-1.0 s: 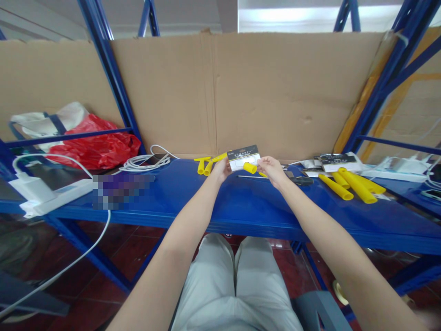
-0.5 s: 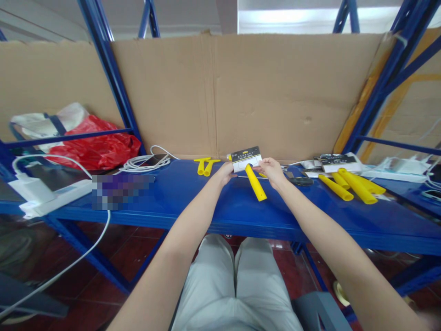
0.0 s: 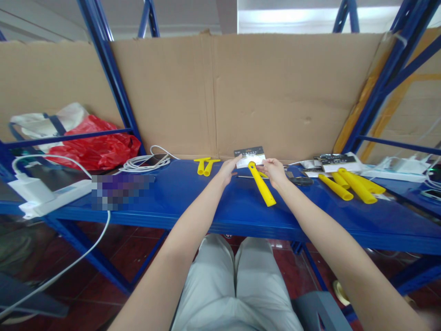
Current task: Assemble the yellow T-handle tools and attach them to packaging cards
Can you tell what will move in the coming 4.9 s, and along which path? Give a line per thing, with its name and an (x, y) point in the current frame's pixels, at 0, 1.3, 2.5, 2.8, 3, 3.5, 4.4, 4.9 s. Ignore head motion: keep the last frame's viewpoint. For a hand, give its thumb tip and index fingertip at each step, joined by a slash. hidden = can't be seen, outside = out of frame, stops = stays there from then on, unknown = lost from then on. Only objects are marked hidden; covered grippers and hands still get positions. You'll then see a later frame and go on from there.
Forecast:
yellow scraper with black-and-white packaging card: (256, 173) (250, 172) (313, 181) (327, 182) (326, 181) (324, 179) (323, 182) (321, 176)
left hand: (241, 153)/(243, 158) (237, 167)/(237, 159) (236, 166)/(235, 161) (236, 166)/(235, 161) (236, 167)/(235, 161) (236, 166)/(236, 162) (237, 167)/(237, 162) (238, 170)/(241, 167)
right hand: (262, 161)/(265, 161) (250, 178)/(242, 175) unknown

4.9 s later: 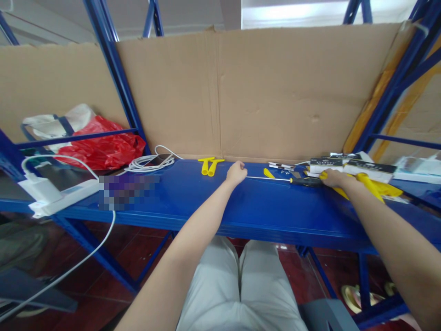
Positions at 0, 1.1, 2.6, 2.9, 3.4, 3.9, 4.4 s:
yellow T-shaped handle: (213, 166) (235, 168) (243, 172) (243, 172) (243, 171) (242, 170) (250, 170)
gray metal scraper blade: (297, 175) hidden hidden hidden (297, 172) (294, 168) (275, 168)
left hand: (243, 170)/(246, 167) (230, 174)/(228, 167) (237, 178)/(239, 172) (237, 178)/(239, 172) (237, 178)/(240, 172) (236, 177)/(239, 170) (248, 175)/(248, 171)
right hand: (321, 177)/(323, 173) (289, 166)/(283, 166) (295, 176)/(299, 173) (295, 176)/(300, 173) (295, 171)/(301, 170) (290, 161)/(291, 158) (270, 170)/(270, 166)

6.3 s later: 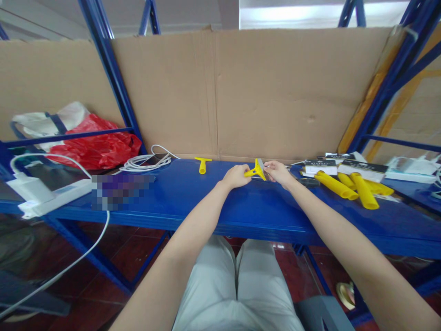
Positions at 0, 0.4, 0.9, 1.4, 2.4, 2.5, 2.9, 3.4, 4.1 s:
small yellow clamp plate: hidden hidden hidden hidden hidden hidden hidden (273, 160) (262, 164)
left hand: (248, 178)/(250, 174) (250, 176)/(259, 168) (247, 173)/(260, 164) (247, 174)/(259, 166) (250, 172)/(256, 163) (250, 172)/(256, 164) (250, 174)/(256, 165) (249, 174)/(255, 166) (250, 177)/(253, 163)
right hand: (264, 168)/(263, 166) (264, 168)/(262, 165) (261, 164)/(261, 167) (257, 166)/(262, 172) (266, 174)/(267, 177) (264, 176)/(268, 177) (265, 176)/(268, 178) (279, 155)/(278, 158) (256, 160)/(262, 164)

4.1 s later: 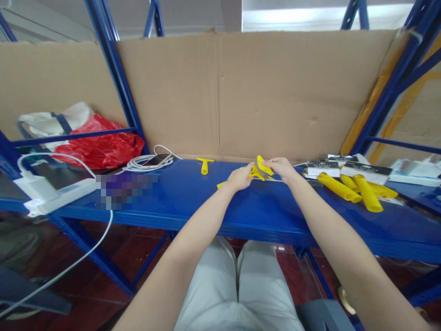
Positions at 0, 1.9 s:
left hand: (252, 178)/(255, 164) (255, 177)/(260, 171)
right hand: (258, 161)/(264, 165) (286, 173)/(279, 173)

